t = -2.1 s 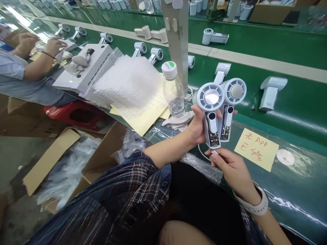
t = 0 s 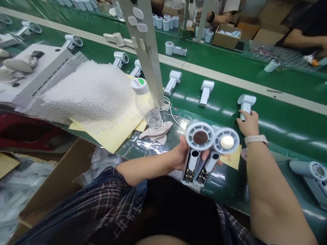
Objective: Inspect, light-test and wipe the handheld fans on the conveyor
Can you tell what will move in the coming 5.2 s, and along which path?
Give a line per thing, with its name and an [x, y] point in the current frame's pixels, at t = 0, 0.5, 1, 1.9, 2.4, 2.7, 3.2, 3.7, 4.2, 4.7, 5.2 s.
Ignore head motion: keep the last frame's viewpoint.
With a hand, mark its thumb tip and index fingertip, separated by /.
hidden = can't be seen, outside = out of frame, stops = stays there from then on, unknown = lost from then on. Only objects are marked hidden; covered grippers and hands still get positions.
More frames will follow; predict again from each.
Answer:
light blue handheld fan: [196, 150] [190, 136] [223, 165] [211, 135] [209, 137] [209, 137] [210, 139] [208, 138] [210, 135] [208, 138] [209, 137]
light blue handheld fan: [218, 151] [205, 127] [238, 136] [234, 144] [234, 145] [231, 144] [233, 147] [232, 146] [229, 149] [233, 151] [238, 151]
light blue handheld fan: [206, 92] [198, 101] [190, 133] stops
light blue handheld fan: [246, 105] [213, 101] [203, 131] stops
left hand: [178, 137]/[200, 162] [181, 137]/[205, 137] [208, 169]/[210, 153] [216, 160]/[211, 140] [215, 157]/[209, 140] [214, 153]/[210, 138] [216, 154]/[211, 140] [215, 150]/[209, 138] [201, 138]/[201, 133] [207, 157]/[210, 141] [207, 147]/[211, 135]
right hand: [239, 114]/[240, 117] [201, 113]/[205, 114] [214, 165]/[218, 148] [220, 156]/[220, 148] [219, 156]/[219, 150] [220, 154]/[218, 149] [224, 153]/[220, 151] [225, 152]/[221, 150] [233, 153]/[220, 149] [239, 151]/[224, 147] [245, 153]/[232, 146]

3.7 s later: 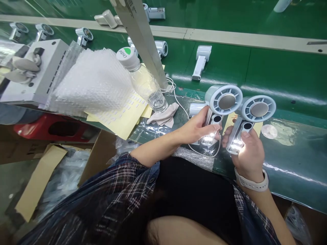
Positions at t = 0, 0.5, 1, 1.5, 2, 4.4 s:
light blue handheld fan: [219, 114] [221, 109] [218, 113] [219, 112] [224, 114] [179, 109]
light blue handheld fan: [249, 121] [246, 124] [251, 125] [257, 124] [253, 125] hidden
left hand: [226, 126]/[220, 114] [209, 113]/[209, 109] [216, 134]/[220, 117] [216, 122]/[222, 111] [219, 128]/[224, 113] [211, 159]/[215, 79]
right hand: [239, 129]/[234, 126] [250, 128]/[234, 125] [259, 124]/[239, 122] [267, 126]/[249, 119] [251, 125]/[246, 117] unknown

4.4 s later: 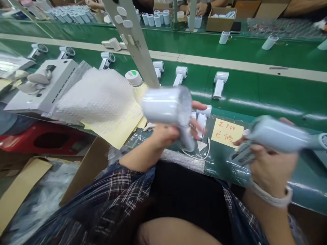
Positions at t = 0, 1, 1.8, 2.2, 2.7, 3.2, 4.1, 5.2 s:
light blue handheld fan: [171, 114] [313, 132] [313, 142] hidden hidden hidden hidden hidden
light blue handheld fan: hidden [189, 116] [183, 113] [179, 108] [174, 108] [173, 110] [175, 115] hidden
light blue handheld fan: [220, 84] [220, 84] [194, 101] [189, 104] [184, 102] [182, 102] [185, 104] hidden
white charging cable: [195, 157] [195, 157] [195, 157] [188, 161] [175, 154] [175, 154] [181, 156] [178, 159]
left hand: [194, 148]/[196, 93] [194, 118]/[187, 100] [169, 104]/[193, 108] [163, 102]/[189, 110] [157, 102]/[182, 113] [158, 110]/[183, 117] [154, 119]/[183, 122] unknown

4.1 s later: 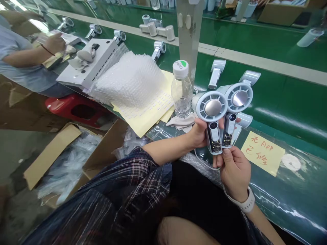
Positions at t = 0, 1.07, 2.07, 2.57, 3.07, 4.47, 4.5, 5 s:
light blue handheld fan: [213, 119] hidden [232, 131] [233, 131] [231, 125] [226, 125] [227, 127] [225, 128]
light blue handheld fan: [235, 110] hidden hidden hidden [243, 107] [242, 126] [243, 126] [249, 120]
white charging cable: [205, 163] [201, 166] [197, 120] stops
right hand: [224, 146]/[220, 155] [216, 150]/[210, 158] [226, 140]/[243, 144] [227, 139]/[241, 143] [225, 136]/[230, 143] unknown

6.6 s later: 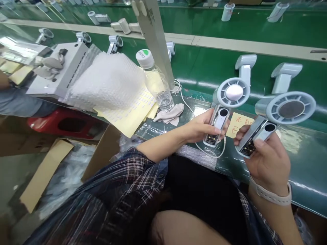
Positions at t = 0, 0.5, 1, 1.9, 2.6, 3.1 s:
light blue handheld fan: [225, 108] [223, 102] [223, 111] [219, 109] [226, 113] [223, 118]
light blue handheld fan: [273, 122] [251, 117] [253, 123] [253, 123] [254, 124] [261, 127]
left hand: [226, 134]/[228, 116] [224, 127]/[220, 113] [227, 128]/[221, 118] [226, 121]/[218, 114] [220, 115]/[216, 114] [227, 139]/[228, 121]
right hand: [251, 136]/[251, 130] [233, 131]/[233, 125] [236, 135]/[235, 130] [244, 131]/[239, 125] [262, 128]/[242, 124] [268, 125]/[248, 127]

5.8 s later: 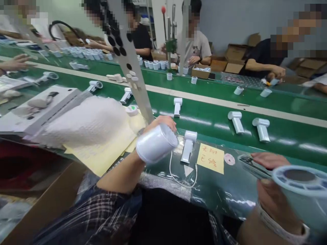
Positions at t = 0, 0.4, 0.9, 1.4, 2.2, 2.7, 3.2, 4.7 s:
light blue handheld fan: hidden [200, 162] [286, 166] [301, 175] hidden hidden hidden hidden
light blue handheld fan: hidden [215, 149] [302, 168] [318, 175] hidden hidden hidden hidden
light blue handheld fan: [262, 129] [262, 129] [262, 129] [235, 132] [194, 137] [188, 131] [189, 132] hidden
light blue handheld fan: [236, 121] [236, 121] [236, 121] [215, 129] [181, 141] [178, 134] [178, 138] hidden
white charging cable: [181, 184] [181, 184] [181, 184] [181, 184] [181, 184] [172, 190] [169, 187] [157, 133]
right hand: [222, 166]/[234, 135] [202, 180]/[218, 142] [282, 169]/[304, 162] unknown

